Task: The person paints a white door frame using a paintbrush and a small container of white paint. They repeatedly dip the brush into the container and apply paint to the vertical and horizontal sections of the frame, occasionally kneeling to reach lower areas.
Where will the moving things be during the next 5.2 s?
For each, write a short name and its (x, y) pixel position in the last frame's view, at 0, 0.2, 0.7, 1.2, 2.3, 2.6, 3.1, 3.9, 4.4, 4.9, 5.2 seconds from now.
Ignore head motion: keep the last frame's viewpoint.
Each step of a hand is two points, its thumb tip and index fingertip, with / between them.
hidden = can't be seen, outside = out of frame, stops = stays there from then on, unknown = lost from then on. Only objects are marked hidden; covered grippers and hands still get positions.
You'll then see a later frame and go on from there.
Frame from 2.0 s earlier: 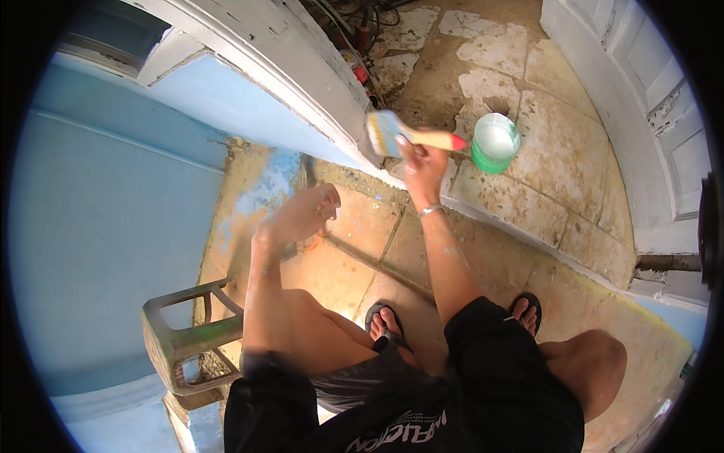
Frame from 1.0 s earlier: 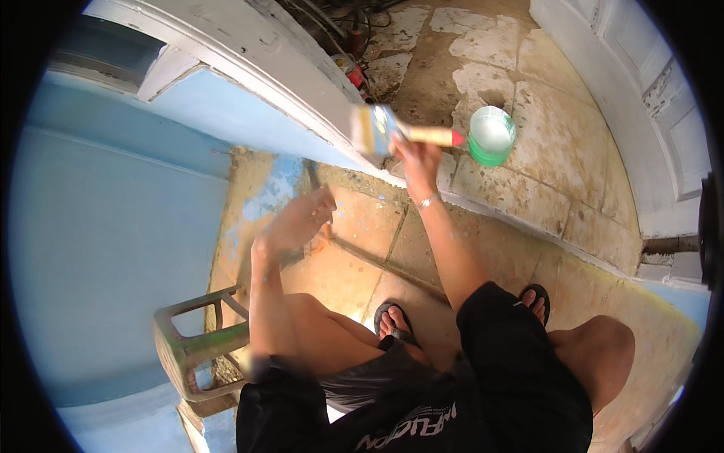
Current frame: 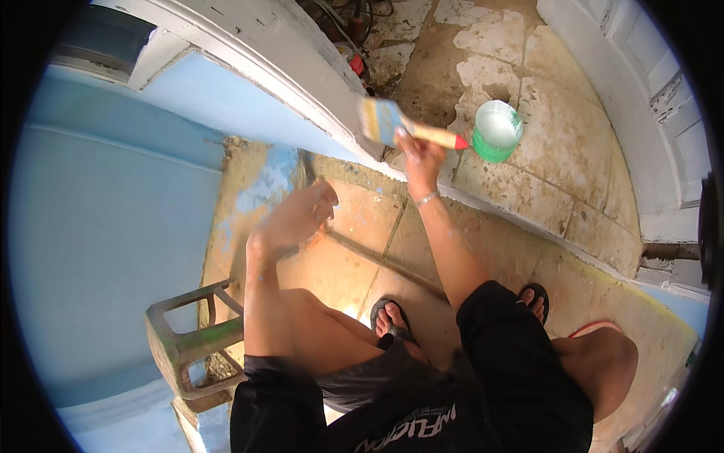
paintbrush with red-tipped wooden handle: (405, 127) (433, 137) (517, 103) (516, 107) (604, 108) (592, 105) (604, 111) (554, 84) (529, 97) (527, 101) (559, 94)
small green paint container: (497, 131) (497, 131) (497, 131) (497, 131) (497, 131) (497, 131) (509, 126) (505, 112) (501, 113) stops
left hand: (327, 204)/(328, 204) (328, 205)/(330, 205) (339, 203)/(341, 199) (379, 183)/(376, 175) (497, 159)/(470, 138) (488, 168)/(484, 156) (538, 156)/(501, 139) (527, 134)/(486, 113) stops
right hand: (400, 128)/(408, 123) (430, 144)/(440, 136) (511, 102)/(526, 110) (514, 111)/(525, 113) (558, 100)/(568, 109) (597, 100)/(604, 96) (602, 105)/(614, 97) (548, 75)/(559, 75) (523, 90)/(536, 94) (524, 96)/(534, 98) (558, 88)/(571, 85)

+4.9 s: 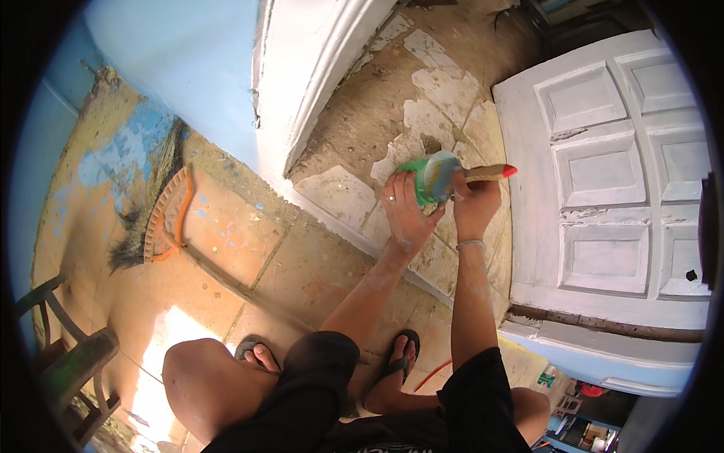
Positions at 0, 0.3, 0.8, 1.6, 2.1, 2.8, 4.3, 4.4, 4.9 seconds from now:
paintbrush with red-tipped wooden handle: (459, 176) (502, 190) (482, 196) (507, 158) hidden hidden hidden hidden hidden
small green paint container: (427, 179) (429, 177) (428, 178) (558, 247) stops
left hand: (441, 204)/(413, 171) (440, 205)/(412, 171) (439, 203)/(410, 169) (373, 208)/(371, 176) (345, 293)/(340, 248) (349, 290)/(348, 241) (337, 298)/(330, 245) (339, 302)/(331, 246) (341, 303)/(333, 250)
right hand: (460, 171)/(467, 176) (507, 187)/(517, 187) (472, 193)/(486, 190) (509, 164)/(507, 158) unknown

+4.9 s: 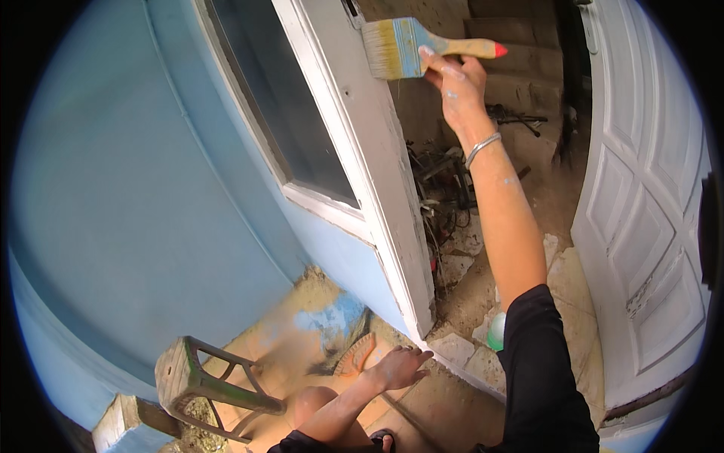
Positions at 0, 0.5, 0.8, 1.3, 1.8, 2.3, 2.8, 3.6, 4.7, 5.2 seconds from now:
paintbrush with red-tipped wooden handle: (428, 48) (436, 97) (463, 134) (460, 127) (463, 150) (466, 179) (461, 195) (467, 234) (457, 270) (457, 280)
left hand: (428, 373)/(430, 355) (427, 374)/(429, 355) (426, 378)/(428, 359) (425, 381)/(427, 361) (426, 387)/(429, 366) (424, 396)/(428, 375) (423, 404)/(429, 383) (423, 412)/(430, 389) (415, 410)/(421, 387) (411, 416)/(420, 392)
right hand: (429, 60)/(436, 54) (439, 111)/(445, 103) (459, 145)/(466, 135) (452, 145)/(467, 130) (451, 170)/(466, 151) (454, 197)/(467, 180) (452, 218)/(462, 205) (459, 244)/(466, 233) (450, 267)/(456, 254) (453, 278)/(457, 268)

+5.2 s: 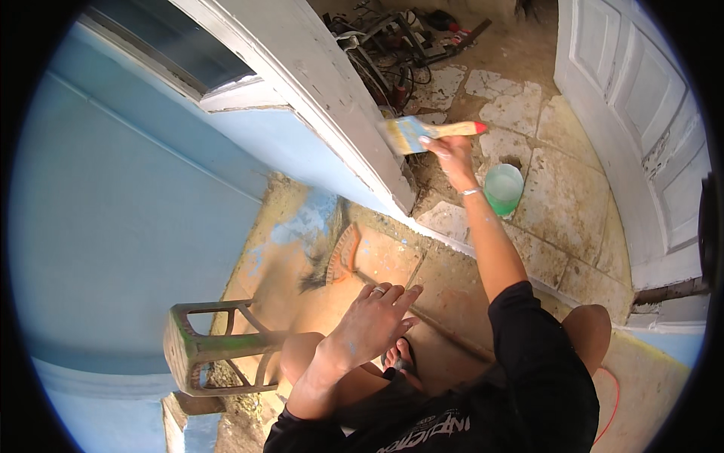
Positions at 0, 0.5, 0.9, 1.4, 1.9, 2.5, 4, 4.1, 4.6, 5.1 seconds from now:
paintbrush with red-tipped wooden handle: (427, 133) (445, 119) (439, 124) (431, 116) (421, 130) (440, 135) hidden hidden hidden outside
left hand: (411, 322)/(414, 288) (413, 323)/(416, 288) (409, 325)/(414, 289) (411, 329)/(413, 292) (412, 329)/(414, 295) (412, 331)/(412, 299) (339, 328)/(320, 285) (347, 329)/(326, 285) (337, 341)/(316, 300) (404, 306)/(392, 263)
right hand: (420, 130)/(423, 117) (434, 118)/(439, 109) (428, 124)/(431, 116) (427, 139)/(430, 132) (423, 150)/(427, 144) (430, 142)/(433, 135) unknown

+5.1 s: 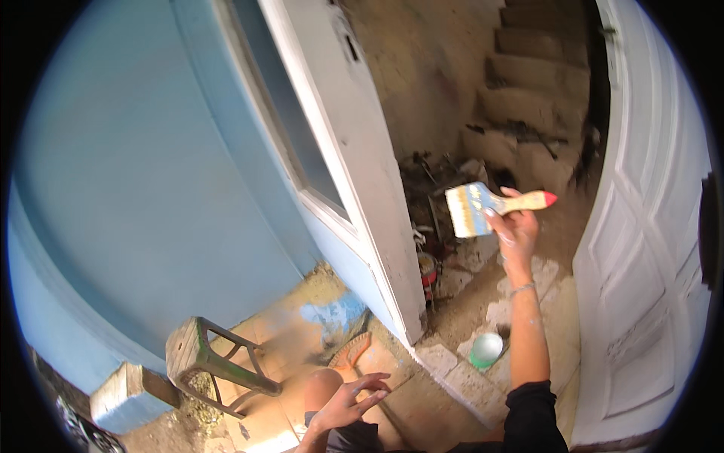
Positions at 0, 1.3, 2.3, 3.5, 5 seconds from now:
paintbrush with red-tipped wooden handle: (494, 206) (506, 340) (514, 341) (503, 346) (512, 353)
left hand: (385, 398)/(388, 376) (433, 394)/(435, 385) (499, 360)/(478, 344) (495, 364)/(477, 345) (495, 358)/(472, 339)
right hand: (490, 209)/(503, 191) (501, 338)/(511, 337) (512, 334)/(519, 336) (501, 340)/(507, 343) (518, 352)/(517, 353)

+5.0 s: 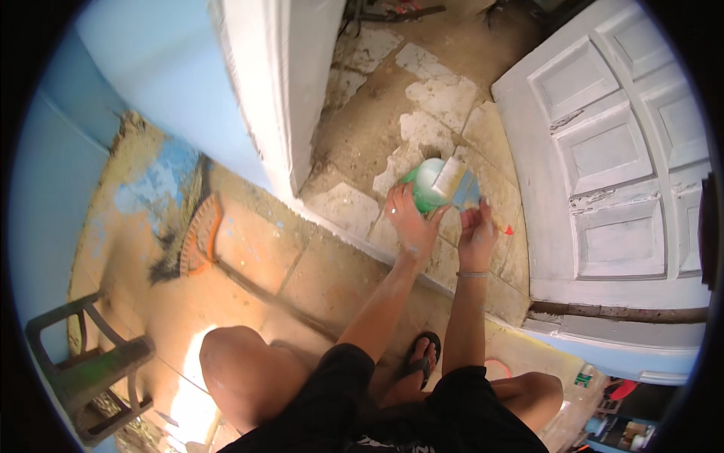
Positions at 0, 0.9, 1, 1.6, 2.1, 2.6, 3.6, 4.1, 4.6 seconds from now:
small green paint container: (429, 185) (635, 195) stops

